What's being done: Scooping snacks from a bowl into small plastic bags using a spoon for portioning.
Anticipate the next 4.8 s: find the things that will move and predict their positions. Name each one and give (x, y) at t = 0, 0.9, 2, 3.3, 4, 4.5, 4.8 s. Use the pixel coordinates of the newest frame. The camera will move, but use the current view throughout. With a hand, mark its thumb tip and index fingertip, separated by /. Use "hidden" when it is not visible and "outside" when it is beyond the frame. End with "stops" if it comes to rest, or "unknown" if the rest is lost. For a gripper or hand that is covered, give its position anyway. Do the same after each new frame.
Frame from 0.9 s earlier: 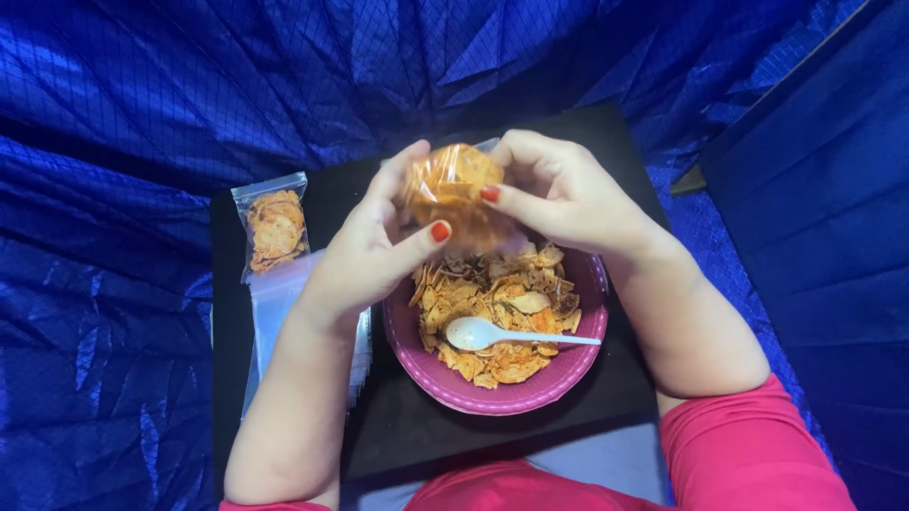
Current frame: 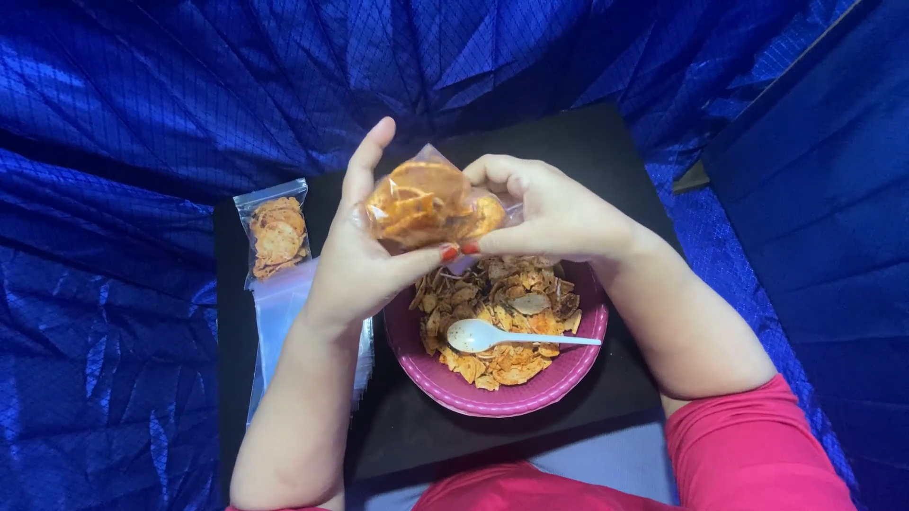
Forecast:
clear zip bag of orange chips: (433, 207) (456, 190) (436, 191) (422, 283) (424, 341) (458, 305) (456, 329)
left hand: (458, 251)/(390, 123) (448, 238)/(436, 164) (419, 232)/(393, 154) (365, 281)/(377, 251) (442, 358)/(399, 278) (425, 334)/(401, 259) (418, 325)/(405, 281)
right hand: (464, 250)/(455, 203) (505, 209)/(487, 135) (472, 221)/(455, 146) (463, 321)/(466, 255) (459, 344)/(444, 303) (454, 332)/(445, 272) (454, 358)/(441, 273)

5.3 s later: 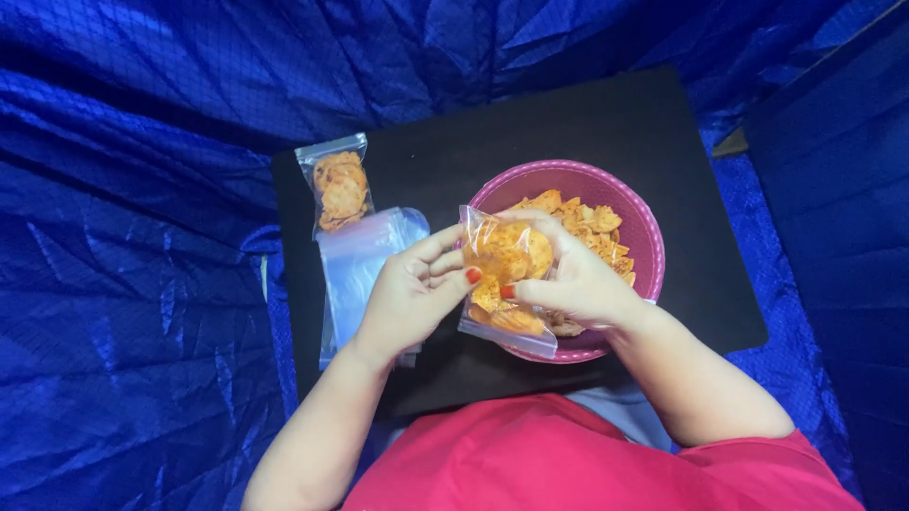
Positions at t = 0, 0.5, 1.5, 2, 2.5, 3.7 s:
clear zip bag of orange chips: (507, 277) (529, 283) (522, 256) (535, 247) (554, 249) (391, 216)
left hand: (482, 275)/(476, 222) (515, 300)/(490, 214) (491, 268)/(477, 211) (514, 257)/(512, 210) (473, 252)/(485, 194) (403, 228)/(378, 192)
right hand: (510, 290)/(505, 208) (542, 311)/(522, 218) (533, 272)/(517, 206) (546, 256)/(530, 185) (577, 237)/(556, 179) (491, 257)/(472, 189)

